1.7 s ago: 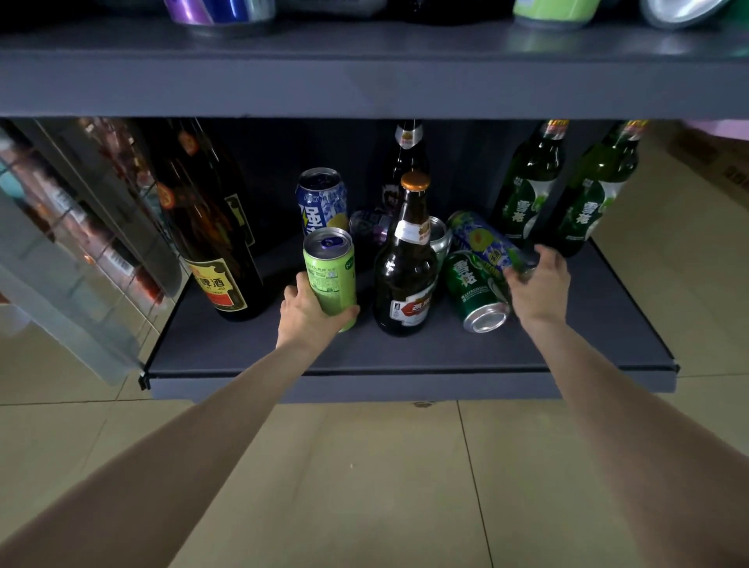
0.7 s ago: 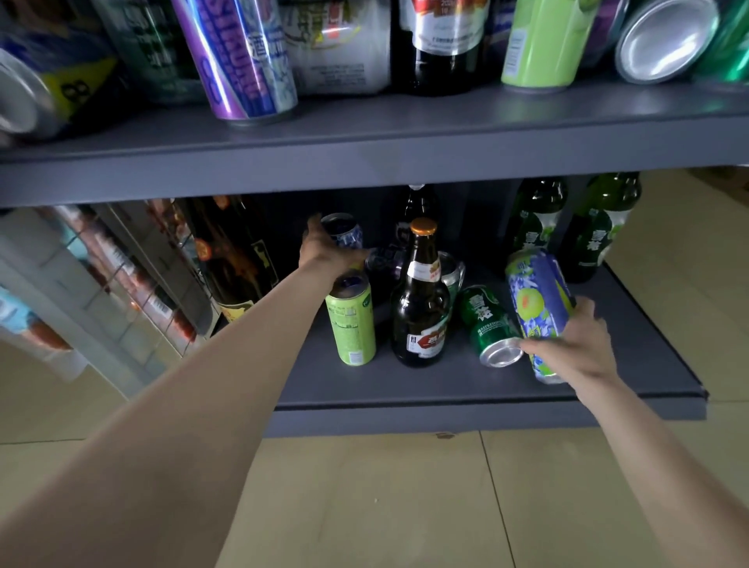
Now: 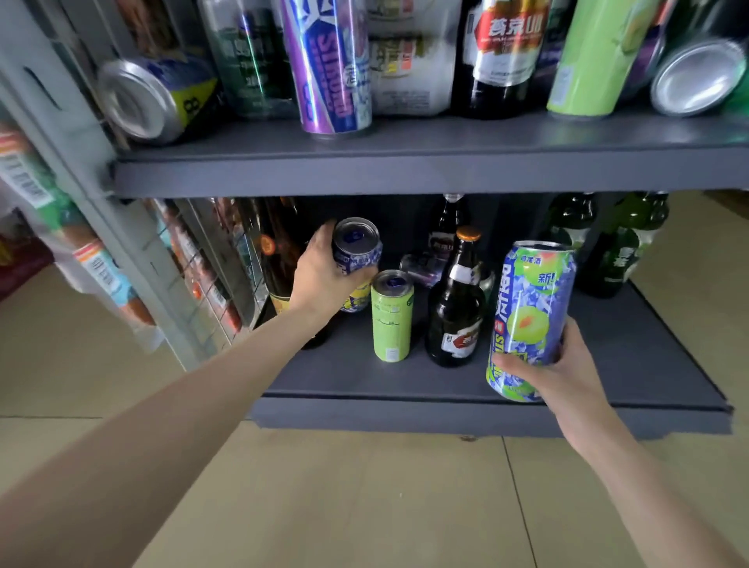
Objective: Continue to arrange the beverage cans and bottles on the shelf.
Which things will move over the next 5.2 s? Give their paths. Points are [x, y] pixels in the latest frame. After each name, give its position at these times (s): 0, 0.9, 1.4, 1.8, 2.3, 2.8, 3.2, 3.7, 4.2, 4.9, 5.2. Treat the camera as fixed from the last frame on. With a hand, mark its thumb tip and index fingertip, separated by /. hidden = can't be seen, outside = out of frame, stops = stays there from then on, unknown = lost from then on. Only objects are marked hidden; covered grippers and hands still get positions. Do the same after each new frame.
tall blue can with yellow lemon: [356, 263] outside hidden hidden hidden hidden hidden hidden hidden hidden hidden
tall blue can with green apple: [530, 320] outside hidden hidden hidden hidden hidden hidden hidden hidden hidden
right hand: [492, 361]/[522, 317] [698, 90]/outside unknown

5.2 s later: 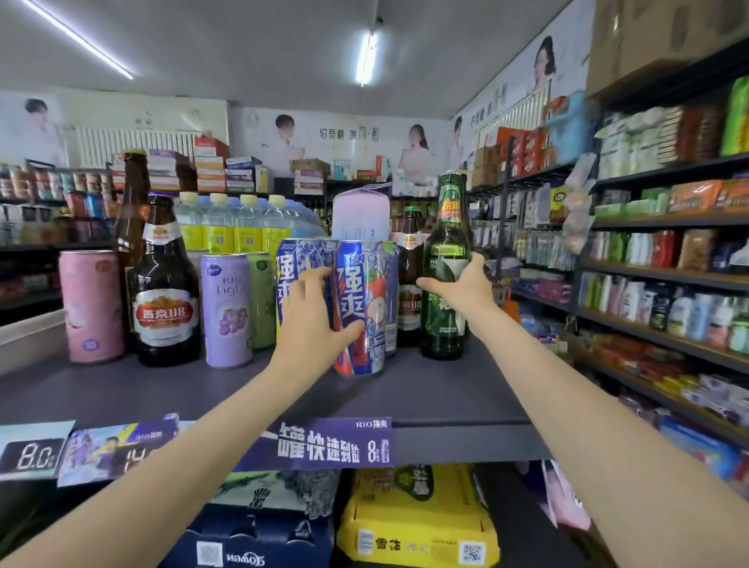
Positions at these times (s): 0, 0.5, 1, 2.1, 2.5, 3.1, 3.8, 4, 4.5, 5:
green glass beer bottle: [446, 275] [456, 257] [355, 504] outside outside outside outside stops
left hand: [358, 320]/[329, 268] [348, 319]/[332, 278] outside/[186, 560] outside outside outside outside outside outside outside
right hand: [418, 276]/[472, 252] [432, 265]/[481, 230] [276, 567]/[352, 446] outside outside outside outside outside outside outside

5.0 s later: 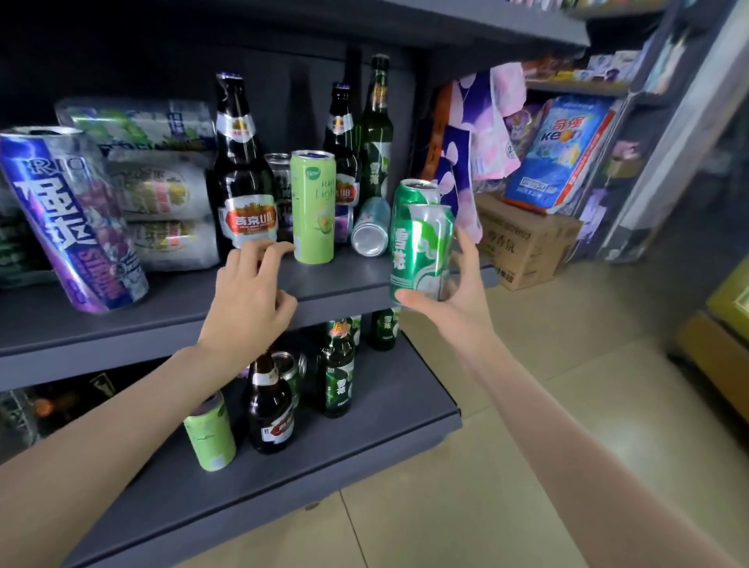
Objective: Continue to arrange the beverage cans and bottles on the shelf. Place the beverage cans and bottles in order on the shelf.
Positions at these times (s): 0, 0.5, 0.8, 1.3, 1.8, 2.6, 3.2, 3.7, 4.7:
short green beer can: [421, 252] [350, 230] stops
short green beer can: [287, 375] [287, 375] [287, 375] [287, 375] [287, 375] [287, 376] [291, 382] [311, 404] [398, 240]
left hand: [277, 292]/[282, 251] [250, 301]/[252, 268] [242, 330]/[262, 305] [245, 403]/[226, 363] [276, 394]/[244, 351] [269, 386]/[246, 355] [256, 393]/[232, 362] [258, 386]/[236, 356] [321, 268]/[304, 226]
right hand: [396, 297]/[443, 228] [323, 266]/[374, 215] [341, 279]/[380, 241] [285, 404]/[289, 363] [299, 401]/[288, 362] [290, 376]/[284, 353] [304, 413]/[289, 383] [314, 415]/[315, 394] [382, 220]/[396, 195]

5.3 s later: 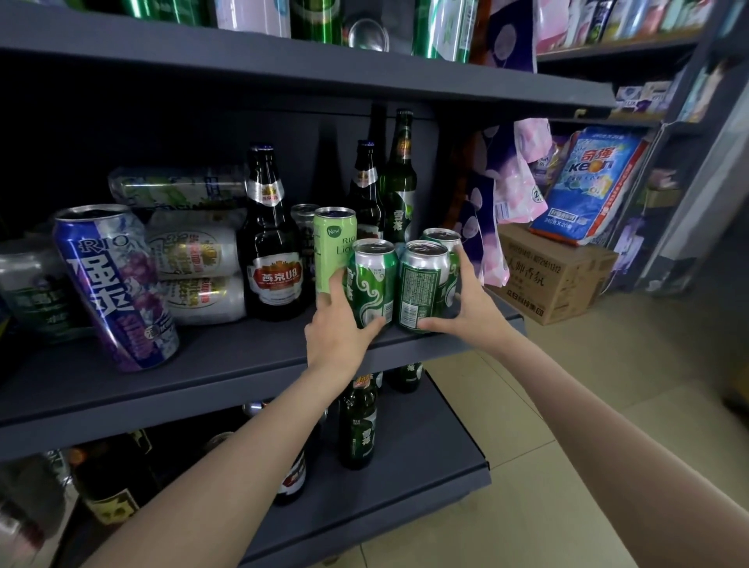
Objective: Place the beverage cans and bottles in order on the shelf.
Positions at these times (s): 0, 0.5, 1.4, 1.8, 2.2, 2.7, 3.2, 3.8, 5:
slim light green can: [218, 492] [218, 492] [218, 492] [205, 494] [167, 510] [179, 501] [185, 489] stops
brown beer bottle with orange cap: [291, 474] [291, 474] [291, 474] [267, 455] [242, 443] [232, 448] stops
tall purple grape can: [252, 435] [252, 435] [252, 435] [252, 435] [252, 435] [252, 435] [208, 494] outside [326, 49]
tall purple grape can: [116, 287] [116, 287] [116, 287] [116, 287] [116, 287] [116, 287] [116, 287] [116, 287] [132, 288]
left hand: [383, 314]/[339, 263] [367, 311]/[336, 260] [203, 503]/[192, 450] [242, 466]/[218, 432] [199, 484]/[176, 452] [208, 485]/[177, 453] [211, 479]/[181, 448] [187, 523]/[174, 490] [156, 266]/[79, 194]
right hand: [411, 322]/[457, 243] [413, 306]/[449, 228] [285, 481]/[301, 418] [265, 481]/[288, 423] [244, 461]/[266, 417] [299, 437]/[313, 391] [285, 478]/[310, 416] [292, 527]/[321, 466] [300, 188]/[393, 60]

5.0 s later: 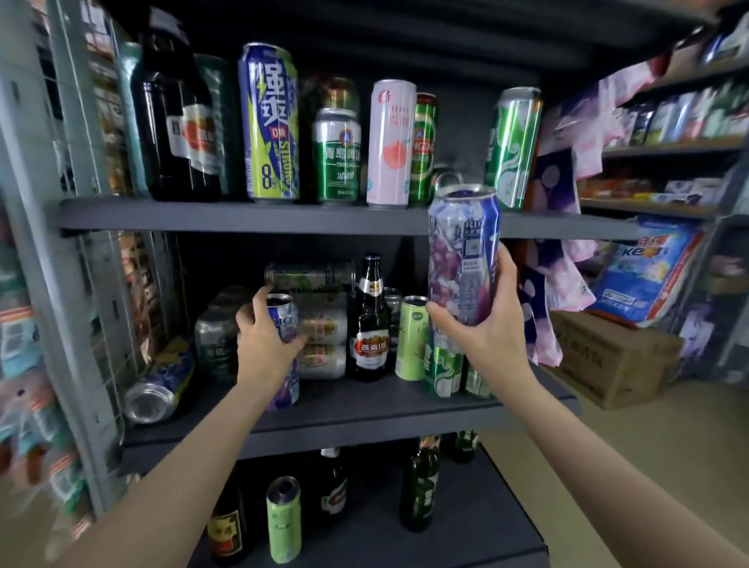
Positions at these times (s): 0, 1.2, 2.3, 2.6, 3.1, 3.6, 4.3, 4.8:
tall purple grape can: [462, 263] [362, 363] [311, 350] [310, 348] [298, 345] stops
tall purple grape can: [282, 349] [273, 352] [232, 341] [229, 348] stops
brown beer bottle with blue cap: [369, 324] [369, 324] [369, 324] [371, 318] [372, 318] [375, 331] [387, 466] [374, 512]
left hand: [307, 337]/[270, 290] [262, 383]/[256, 341] [248, 380]/[202, 352] [331, 392]/[287, 352] [312, 394]/[278, 365] [307, 394]/[271, 363] [279, 523]/[288, 487] [299, 513]/[288, 467]
right hand: [424, 305]/[482, 239] [340, 388]/[380, 328] [303, 391]/[338, 357] [350, 324]/[388, 289] [347, 337]/[384, 297] [348, 351]/[390, 305] [367, 525]/[381, 448] [356, 540]/[381, 487]

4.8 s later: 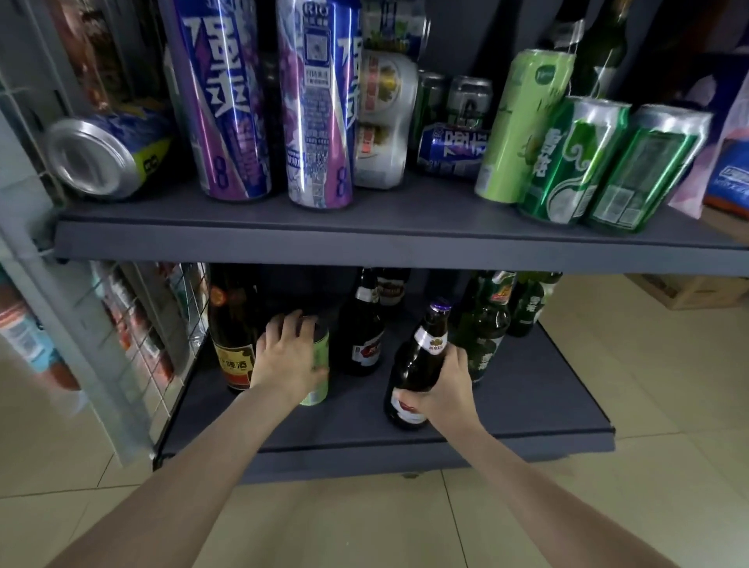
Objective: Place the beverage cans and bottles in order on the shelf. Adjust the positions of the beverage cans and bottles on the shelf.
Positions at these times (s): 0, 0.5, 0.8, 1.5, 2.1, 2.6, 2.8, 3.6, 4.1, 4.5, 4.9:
short green beer can: [573, 160] [573, 160] [573, 160] [573, 160] [573, 160] [573, 160] [573, 160] [560, 172] [549, 169] [454, 159] [422, 165]
short green beer can: [647, 167] [647, 167] [647, 167] [647, 167] [647, 167] [647, 167] [647, 167] [621, 183] [623, 180] [599, 177] [505, 167]
brown beer bottle with blue cap: [418, 369] [405, 340] [410, 322] stops
left hand: [326, 358]/[312, 306] [317, 360]/[313, 314] [317, 365]/[314, 317] [318, 365]/[316, 317] [312, 362]/[312, 311] [394, 303]/[421, 272] [448, 224]/[471, 184] [613, 171]/[607, 87] [609, 147]/[565, 108] [506, 128]/[462, 86] [463, 130]/[427, 86]
right hand: [394, 394]/[428, 343] [385, 364]/[429, 325] [391, 345]/[433, 322] [354, 361]/[373, 336] [400, 381]/[415, 347] [569, 307]/[595, 264] [645, 226]/[693, 170] [608, 202]/[671, 148] [594, 200]/[647, 160] [570, 191]/[616, 156] [480, 181]/[526, 145]

